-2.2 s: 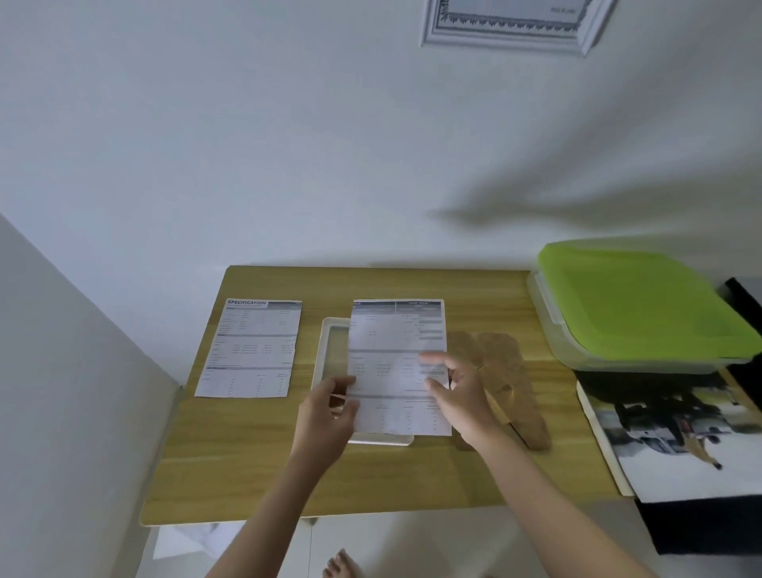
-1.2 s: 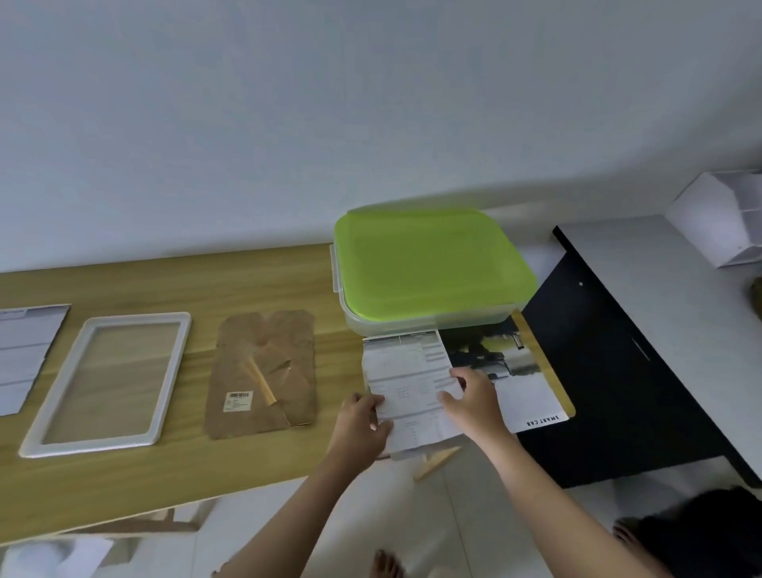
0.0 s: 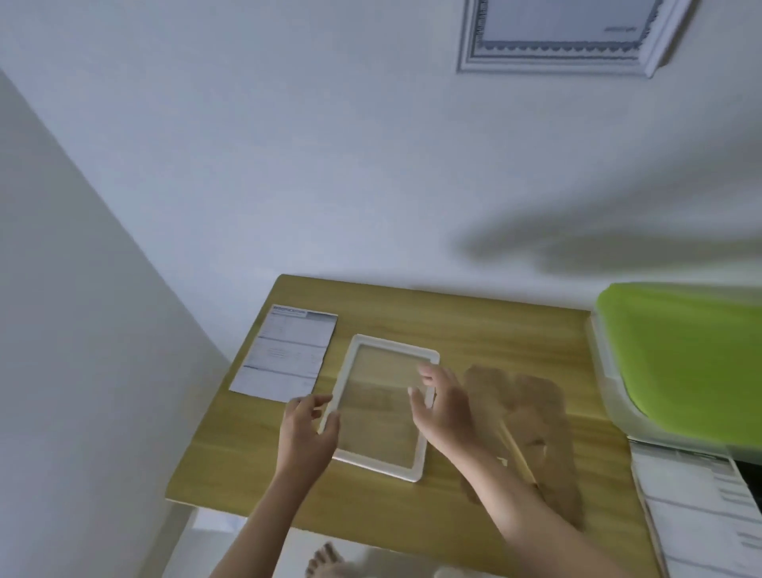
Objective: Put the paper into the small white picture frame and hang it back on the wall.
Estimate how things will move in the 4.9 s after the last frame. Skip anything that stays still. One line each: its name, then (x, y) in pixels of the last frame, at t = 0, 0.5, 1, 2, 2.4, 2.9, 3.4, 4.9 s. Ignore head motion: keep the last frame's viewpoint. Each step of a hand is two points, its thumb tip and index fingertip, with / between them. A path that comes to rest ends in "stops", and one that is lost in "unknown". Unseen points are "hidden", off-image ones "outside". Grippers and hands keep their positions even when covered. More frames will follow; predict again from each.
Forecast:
specification sheet with truck picture: (286, 353) (291, 355) (288, 352) (372, 401) (374, 404) (375, 402) (375, 402) hidden
brown frame backing board: (524, 441) (524, 441) (524, 441) (524, 441) (524, 441) (524, 441) (524, 441) (377, 406)
left hand: (335, 412)/(332, 398) (262, 391)/(252, 370) (263, 391)/(252, 377) (329, 421)/(334, 404) (333, 426)/(338, 409) (332, 423)/(336, 403) (438, 450)/(431, 428) (332, 433)/(326, 409)
right hand: (413, 387)/(416, 366) (298, 349)/(320, 312) (288, 345)/(308, 307) (404, 415)/(415, 394) (396, 426)/(416, 399) (396, 425)/(417, 398) (510, 449)/(521, 428) (391, 426)/(418, 402)

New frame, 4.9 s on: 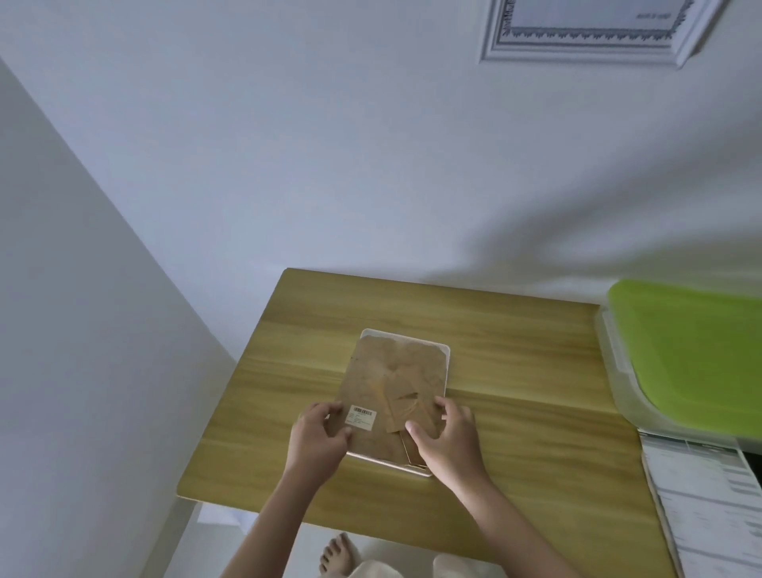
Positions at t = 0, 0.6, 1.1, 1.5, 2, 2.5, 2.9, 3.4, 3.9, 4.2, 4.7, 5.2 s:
specification sheet with truck picture: hidden hidden hidden hidden hidden hidden hidden hidden hidden hidden (413, 278) (569, 260)
small white picture frame: (396, 403) (396, 403) (401, 397) (405, 391) (406, 389) (407, 391) (408, 391) (420, 380) (445, 305) (433, 292) (417, 285) (565, 266)
brown frame backing board: (393, 400) (395, 399) (403, 398) (407, 393) (407, 390) (408, 392) (409, 393) (422, 382) (449, 307) hidden hidden hidden
left hand: (349, 428)/(343, 404) (346, 427)/(353, 395) (345, 423)/(361, 382) (352, 410)/(370, 374) (356, 411)/(370, 371) (366, 420)/(372, 374) (370, 402)/(380, 345) (371, 387)/(382, 354) (407, 320)/(406, 284) (433, 332)/(419, 295) (384, 291)/(384, 267) (493, 268)/(505, 253)
right hand: (409, 421)/(434, 396) (413, 427)/(437, 405) (426, 439)/(445, 402) (427, 433)/(448, 394) (427, 437)/(448, 392) (424, 434)/(449, 397) (436, 377)/(457, 347) (454, 372)/(470, 346) (446, 307)/(466, 269) (446, 275)/(486, 229) (473, 274)/(480, 242) (661, 251)/(669, 213)

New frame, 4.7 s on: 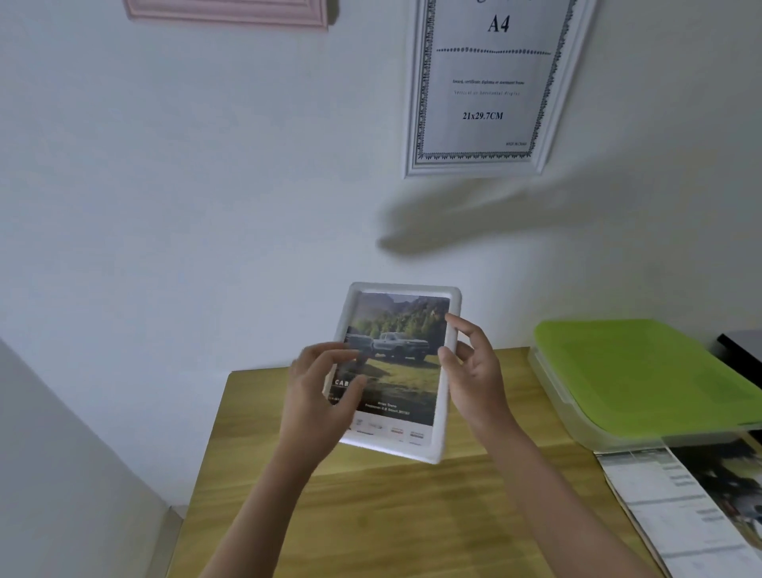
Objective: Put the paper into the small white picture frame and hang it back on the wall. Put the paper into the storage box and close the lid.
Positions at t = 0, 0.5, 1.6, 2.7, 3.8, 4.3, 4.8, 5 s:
specification sheet with truck picture: (391, 364) (512, 324) outside outside hidden hidden hidden hidden
small white picture frame: (393, 368) (513, 328) outside outside hidden hidden hidden hidden
green plastic lid: (649, 375) (649, 375) hidden hidden (620, 385) (613, 385) (559, 381) (475, 397)
left hand: (364, 381)/(361, 358) (456, 341)/(464, 326) outside outside (610, 400)/(574, 381) (599, 394)/(570, 382) (524, 401)/(496, 370) (435, 427)/(405, 391)
right hand: (439, 348)/(440, 319) (574, 304)/(571, 276) outside outside (732, 383)/(740, 359) (726, 385)/(730, 367) (671, 395)/(687, 374) (573, 410)/(591, 384)

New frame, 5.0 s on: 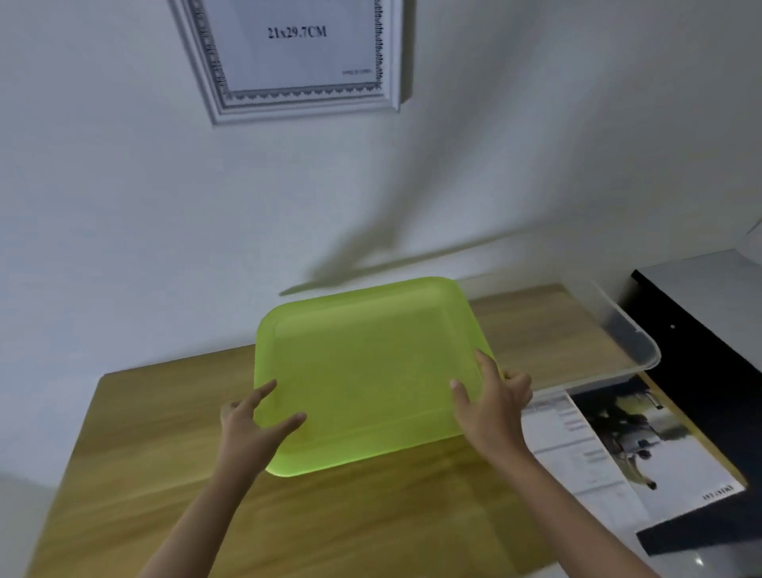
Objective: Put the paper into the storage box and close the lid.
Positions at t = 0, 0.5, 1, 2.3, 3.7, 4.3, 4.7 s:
white printed table sheet: (576, 462) (576, 462) (576, 462) (578, 468) (501, 339) (507, 343) (498, 343)
green plastic lid: (371, 372) (269, 420) stops
large car brochure: (649, 447) (649, 447) (649, 447) (648, 441) (563, 322) (560, 330) (562, 336)
left hand: (306, 420)/(278, 382) (196, 480)/(175, 440) (303, 480)/(291, 445) (582, 519)/(567, 487) (491, 354)/(482, 322) (515, 342)/(482, 317) (509, 384)/(474, 353)
right hand: (455, 383)/(477, 351) (333, 436)/(355, 407) (431, 467)/(437, 445) (640, 516)/(639, 501) (558, 357)/(570, 338) (565, 341)/(587, 328) (565, 373)/(575, 349)

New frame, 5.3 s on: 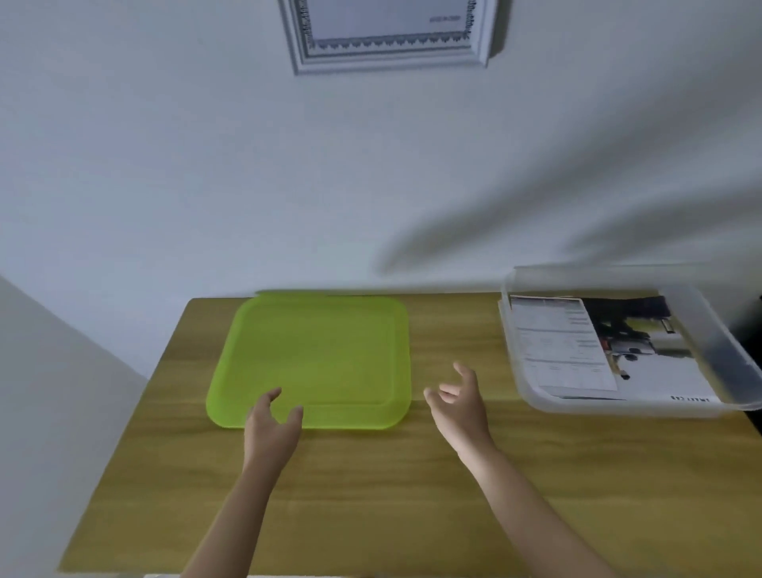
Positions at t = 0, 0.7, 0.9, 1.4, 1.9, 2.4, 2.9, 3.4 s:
green plastic lid: (316, 359) (334, 361) (374, 353) (569, 333) (615, 342) (600, 346) stops
left hand: (299, 408)/(281, 389) (251, 373)/(249, 353) (283, 369)/(280, 337) (481, 345)/(478, 307) (551, 346)/(532, 315) (537, 348)/(520, 318) (542, 352)/(532, 319) (546, 352)/(533, 321)
right hand: (429, 389)/(454, 361) (389, 360)/(413, 342) (435, 350)/(459, 328) (667, 338)/(695, 312) (708, 336)/(722, 316) (692, 340)/(707, 324) (696, 339)/(704, 323) (698, 342)/(706, 330)

